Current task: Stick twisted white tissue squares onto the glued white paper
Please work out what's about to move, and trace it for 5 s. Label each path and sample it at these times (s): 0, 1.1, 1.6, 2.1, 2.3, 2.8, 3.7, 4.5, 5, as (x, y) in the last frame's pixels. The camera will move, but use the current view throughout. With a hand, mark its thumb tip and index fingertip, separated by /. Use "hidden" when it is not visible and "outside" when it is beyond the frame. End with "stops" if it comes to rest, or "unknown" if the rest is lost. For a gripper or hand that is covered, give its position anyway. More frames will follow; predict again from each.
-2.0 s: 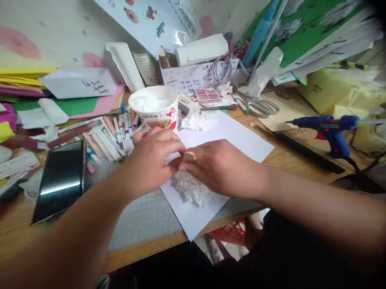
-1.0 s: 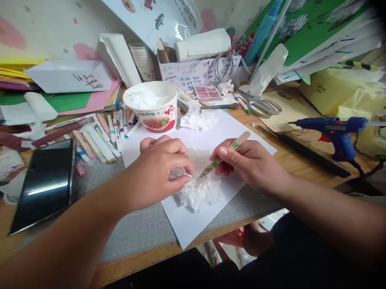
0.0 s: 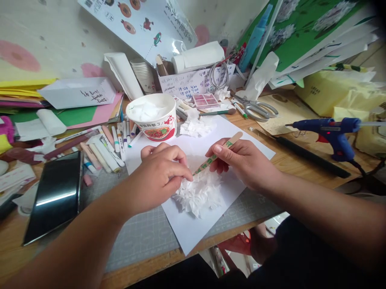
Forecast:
wooden tweezers with green print: (218, 153) (188, 149) (191, 145) (188, 142) (195, 133) (203, 132) (231, 168) (209, 147) (226, 163)
white tissue square: hidden (177, 147) (180, 149) (183, 147) (183, 144) (183, 148) (196, 170) (193, 174) (199, 174)
left hand: (178, 174)/(193, 184) (166, 153)/(174, 153) (173, 159)/(178, 152) (178, 153)/(179, 158) (178, 151)/(179, 156) (185, 159)/(181, 148) (192, 180)/(189, 183) (185, 179)/(184, 183) (192, 187)/(194, 190)
right hand: (210, 147)/(209, 161) (199, 152)/(189, 152) (195, 152)/(189, 150) (190, 144)/(189, 146) (192, 137)/(189, 138) (188, 156)/(193, 155) (202, 179)/(206, 183) (187, 154)/(200, 168) (206, 170)/(209, 179)

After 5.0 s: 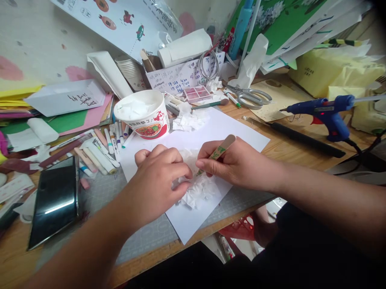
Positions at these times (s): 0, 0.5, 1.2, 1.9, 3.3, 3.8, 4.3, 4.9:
wooden tweezers with green print: (217, 153) (219, 153) (218, 153) (219, 150) (221, 164) (229, 153) (227, 161) (217, 165)
left hand: (187, 181)/(189, 183) (181, 178)/(185, 183) (185, 177)/(184, 178) (182, 175)/(187, 179) (185, 172)/(185, 176) (188, 170)/(183, 175) (187, 171)/(186, 174) (180, 174)/(183, 176)
right hand: (197, 163)/(202, 171) (198, 161)/(202, 168) (197, 162)/(201, 167) (198, 159)/(203, 166) (196, 176)/(196, 178) (200, 164)/(204, 171) (200, 172)/(201, 175) (195, 173)/(195, 177)

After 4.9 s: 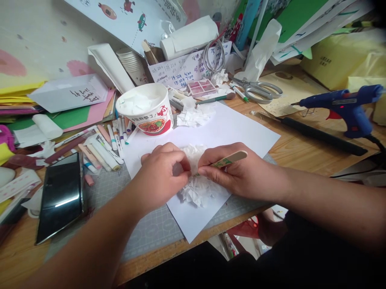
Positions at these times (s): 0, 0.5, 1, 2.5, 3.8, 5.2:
wooden tweezers with green print: (224, 162) (239, 142) (223, 159) (232, 142) (232, 144) (309, 110)
left hand: (185, 171)/(187, 174) (185, 170)/(186, 173) (187, 169)/(187, 173) (188, 169)/(188, 169) (187, 172)/(193, 175) (149, 152)/(153, 147)
right hand: (201, 171)/(201, 175) (213, 147)/(219, 158) (199, 169)/(200, 172) (205, 151)/(211, 160) (203, 156)/(211, 163) (280, 116)/(269, 124)

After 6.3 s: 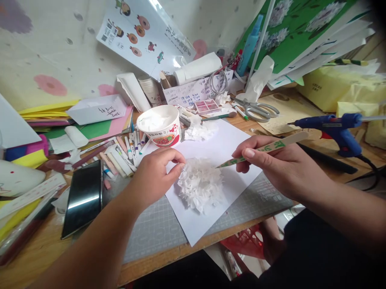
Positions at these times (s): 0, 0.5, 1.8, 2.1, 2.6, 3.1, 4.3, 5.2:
wooden tweezers with green print: (262, 150) (235, 168) (217, 154) (215, 158) (226, 160) (224, 162) (208, 132) (234, 118)
white tissue square: (190, 167) (204, 173) (199, 171) (199, 174) (203, 173) (201, 173) hidden hidden
white tissue square: hidden hidden hidden hidden hidden hidden (196, 132) (214, 137)
left hand: (180, 165)/(183, 167) (194, 183)/(197, 187) (191, 179)/(193, 182) (201, 187)/(197, 181) (191, 178)/(194, 180) (192, 176)/(196, 177) (190, 178)/(193, 179) (192, 176)/(193, 179)
right hand: (242, 153)/(238, 162) (216, 176)/(213, 180) (206, 160)/(208, 171) (202, 166)/(204, 175) (211, 167)/(213, 176) (209, 167)/(211, 172) (211, 140)/(207, 137) (225, 132)/(225, 135)

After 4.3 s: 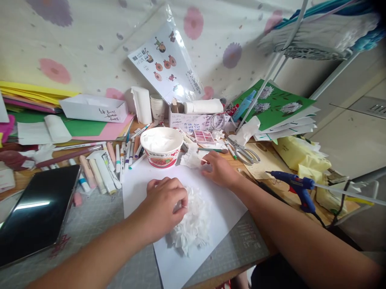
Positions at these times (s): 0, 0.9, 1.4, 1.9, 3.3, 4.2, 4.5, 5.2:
wooden tweezers with green print: (204, 162) (230, 158) (230, 160) (228, 161) (222, 203) (216, 189) (219, 196) (221, 185)
white tissue square: (193, 159) (210, 169) (214, 172) (216, 175) (193, 205) (194, 201) (195, 202) (195, 206)
left hand: (180, 207)/(183, 209) (183, 206)/(183, 210) (183, 205)/(183, 209) (183, 205)/(183, 209) (181, 208)/(185, 208) (186, 206)/(185, 208) (185, 207)/(184, 208) (188, 212)/(186, 208)
right hand: (205, 171)/(202, 166) (220, 168)/(219, 170) (224, 174)/(222, 172) (226, 173)/(226, 174) (206, 210)/(204, 222) (201, 196)/(201, 206) (207, 199)/(207, 211) (215, 181)/(210, 193)

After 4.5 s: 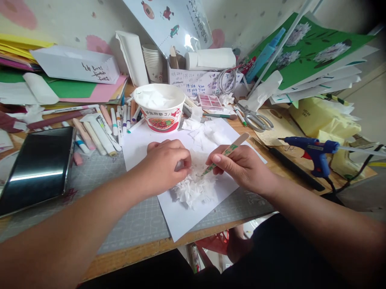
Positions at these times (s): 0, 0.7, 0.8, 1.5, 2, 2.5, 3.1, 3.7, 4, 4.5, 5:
wooden tweezers with green print: (225, 154) (228, 142) (255, 124) (227, 140) (244, 120) (200, 163) (236, 172) (210, 156) (231, 146) (223, 154) (218, 161)
white tissue square: hidden hidden (217, 136) (216, 134) (222, 137) (197, 174) (197, 175) (193, 172) (200, 166) (198, 168) (193, 172)
left hand: (187, 169)/(186, 169) (191, 173)/(188, 169) (188, 172)/(187, 170) (182, 168)/(187, 179) (185, 169)/(199, 177) (183, 169)/(201, 169) (185, 170)/(198, 173) (193, 175)/(198, 170) (188, 170)/(198, 171) (191, 173)/(197, 172) (186, 173)/(197, 171)
right hand: (211, 156)/(210, 171) (221, 136)/(215, 152) (243, 121)/(236, 140) (231, 145)/(227, 145) (234, 137)/(235, 144) (202, 171)/(204, 173) (209, 180)/(203, 181) (192, 166)/(199, 176) (211, 151)/(210, 166) (205, 160)/(207, 173) (198, 170)/(199, 177)

